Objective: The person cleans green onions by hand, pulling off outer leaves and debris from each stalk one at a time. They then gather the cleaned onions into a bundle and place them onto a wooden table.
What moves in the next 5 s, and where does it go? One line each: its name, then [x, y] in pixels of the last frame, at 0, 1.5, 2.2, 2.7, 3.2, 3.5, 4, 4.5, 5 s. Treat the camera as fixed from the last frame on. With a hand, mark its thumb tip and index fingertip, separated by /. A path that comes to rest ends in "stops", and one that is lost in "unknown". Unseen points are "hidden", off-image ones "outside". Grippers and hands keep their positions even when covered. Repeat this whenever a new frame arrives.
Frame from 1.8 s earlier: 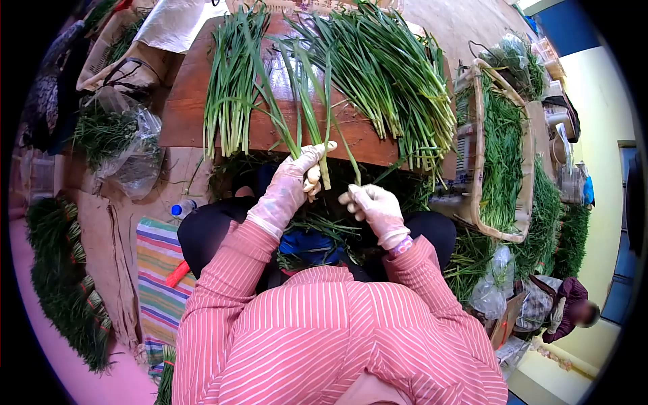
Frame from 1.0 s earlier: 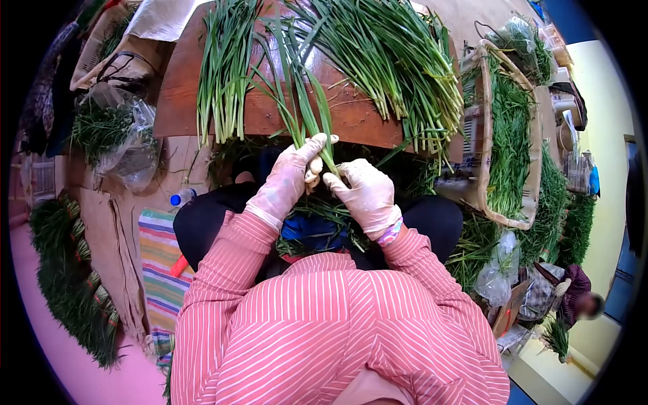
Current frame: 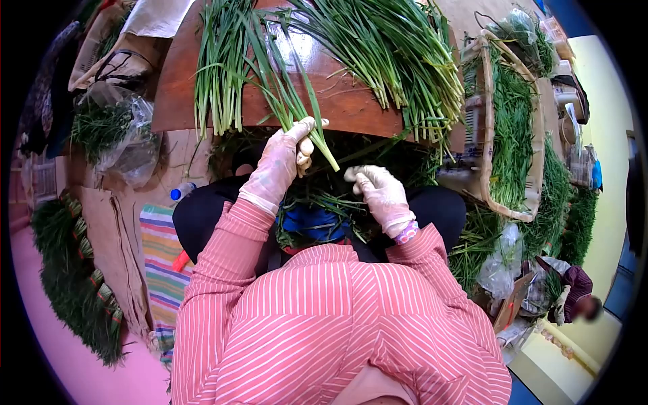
bunch of green onions: [287, 99] [263, 80] [282, 94] [273, 88] [249, 93] [256, 86] [267, 90] [289, 90] [299, 119]
left hand: [308, 121]/[326, 126] [304, 114]/[324, 111] [314, 121]/[330, 123] [310, 111]/[330, 112] [293, 105]/[306, 109] [296, 104]/[312, 107] [302, 106]/[322, 113] [324, 124]/[337, 131] [318, 154]/[334, 160]
right hand: [359, 177]/[351, 177] [369, 116]/[381, 123] [334, 142]/[328, 154] [325, 141]/[334, 135] [404, 135]/[405, 121] [387, 99]/[398, 99] [340, 141]/[347, 137] [337, 122]/[351, 128] [323, 129]/[326, 130]

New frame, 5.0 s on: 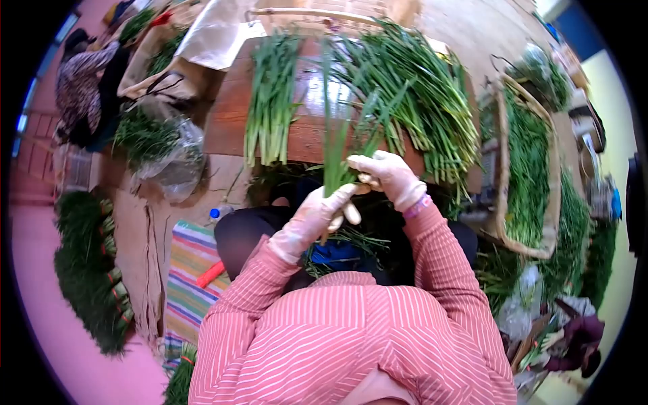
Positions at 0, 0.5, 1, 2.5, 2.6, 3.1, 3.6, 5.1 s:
bunch of green onions: [336, 157] [335, 192] [336, 172] [342, 174] [343, 178] [348, 179] [358, 177] [339, 175]
left hand: [350, 186]/[363, 193] [337, 233]/[349, 237] [342, 212]/[359, 212] [349, 208]/[364, 213] [350, 208]/[364, 212] [349, 216]/[363, 223] [359, 222]/[369, 226] [342, 212]/[356, 220]
right hand: [355, 166]/[357, 168] [515, 148]/[511, 142] [468, 186]/[480, 167] [395, 222]/[391, 196] [391, 203]/[397, 169] [401, 169]/[401, 156] [387, 165]/[385, 156] [515, 159]/[511, 158]

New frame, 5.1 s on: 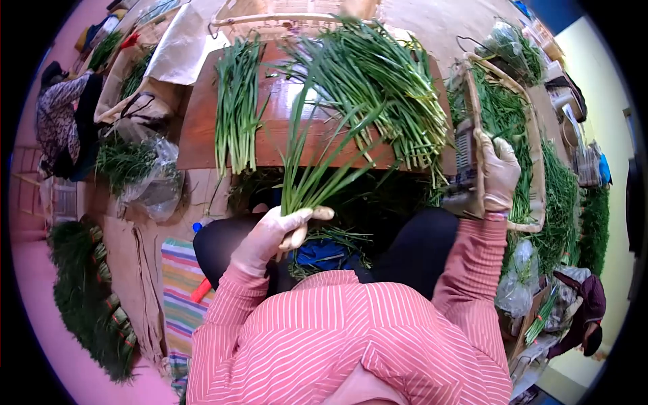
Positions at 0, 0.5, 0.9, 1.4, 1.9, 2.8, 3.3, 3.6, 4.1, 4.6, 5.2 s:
bunch of green onions: [302, 174] [309, 161] [300, 165] [302, 166] [241, 157] [263, 130] [231, 130] [254, 131] [245, 130] [222, 118] [232, 101]
left hand: [308, 210]/[325, 216] [331, 187]/[344, 194] [317, 175]/[329, 167] [324, 177]/[329, 174] [267, 149]/[272, 133] [291, 129]/[300, 123] [259, 122]/[266, 113] [291, 124]/[294, 114] [266, 129]/[281, 126] [220, 118]/[206, 119] [239, 110]/[211, 105]
right hand: [485, 135]/[480, 134] [321, 214]/[323, 226] [322, 230]/[321, 240] [321, 226]/[321, 231] [335, 205]/[343, 204] [327, 179]/[322, 170] [330, 173]/[331, 159] [348, 141]/[330, 132] [306, 186]/[317, 187] [330, 187]/[336, 193] [364, 159]/[380, 155]

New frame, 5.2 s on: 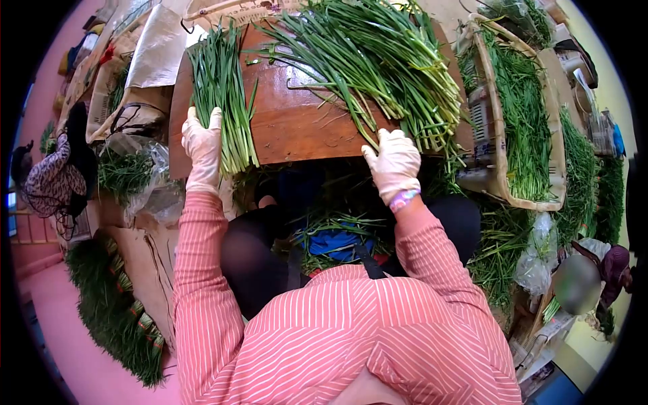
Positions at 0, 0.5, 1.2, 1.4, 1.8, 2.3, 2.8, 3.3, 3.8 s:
bunch of green onions: [362, 122] [274, 160] [250, 154] [258, 151] [270, 143] [260, 153] [271, 148] [288, 138] [263, 134]
thin wilted green onion stalk: hidden hidden [328, 116] [340, 125] [343, 129] [434, 158] hidden hidden hidden
left hand: [219, 110]/[189, 109] [300, 164]/[314, 165] [259, 136]/[283, 130] [267, 136]/[291, 132] [286, 137]/[306, 133] [275, 140]/[298, 139] [287, 142]/[306, 142] [301, 151]/[319, 159] [269, 138]/[289, 139]
right hand: [367, 146]/[385, 140] [319, 226]/[330, 220] [349, 158]/[362, 158] [364, 168]/[376, 167] [376, 157]/[381, 164] [488, 201]/[490, 196] [362, 172]/[387, 171] [320, 205]/[331, 216] [331, 189]/[339, 191]

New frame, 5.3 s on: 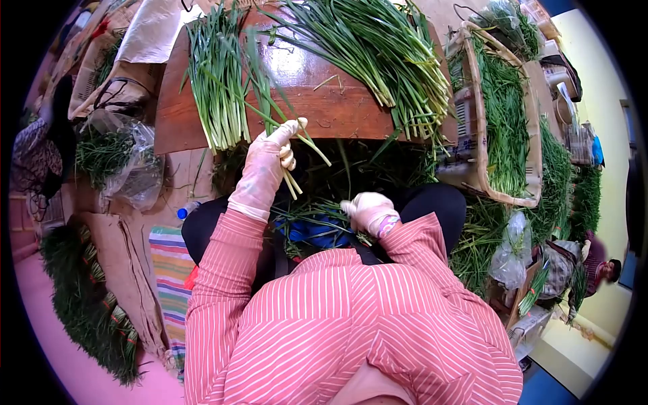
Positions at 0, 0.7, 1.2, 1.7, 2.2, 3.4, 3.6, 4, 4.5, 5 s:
bunch of green onions: [268, 113] [281, 108] [261, 115] [275, 105] [293, 109] [213, 104] [235, 101] [248, 97] [268, 106] [278, 109]
left hand: [294, 120]/[306, 124] [298, 121]/[311, 125] [277, 109]/[292, 104] [294, 119]/[307, 127] [311, 128]/[323, 132] [229, 95]/[255, 72] [270, 102]/[286, 92] [286, 106]/[301, 101] [298, 110]/[315, 113] [307, 122]/[322, 125]
right hand: [341, 204]/[356, 213] [314, 181]/[326, 182] [377, 104]/[390, 106] [339, 170]/[346, 170] [326, 143]/[315, 157] [359, 191]/[352, 183] [385, 121]/[385, 117] [386, 93]/[394, 91] [360, 132]/[369, 133] [339, 140]/[331, 160]

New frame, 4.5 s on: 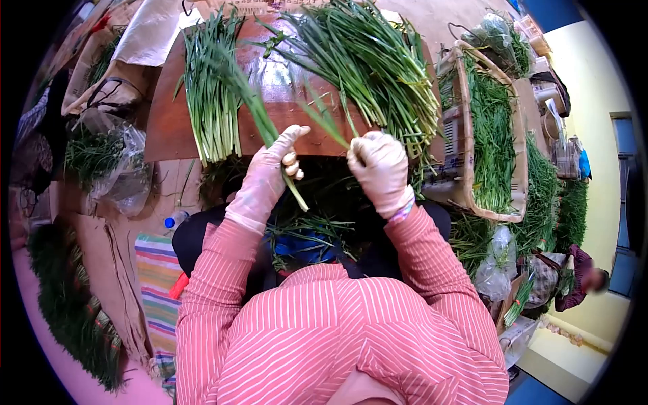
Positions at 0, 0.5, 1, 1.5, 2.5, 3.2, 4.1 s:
bunch of green onions: [262, 122] [272, 125] [269, 126] [254, 124] [279, 128] [268, 117] [281, 131]
left hand: [292, 128]/[307, 130] [300, 140]/[314, 143] [292, 136]/[309, 140] [278, 130]/[294, 135] [299, 142]/[310, 152] [282, 128]/[302, 121] [282, 137]/[306, 131]
right hand: [352, 152]/[360, 154] [329, 158]/[321, 177] [312, 170]/[317, 170] [331, 205]/[338, 227] [304, 186]/[305, 197] [290, 191]/[295, 209] [288, 205]/[287, 218]

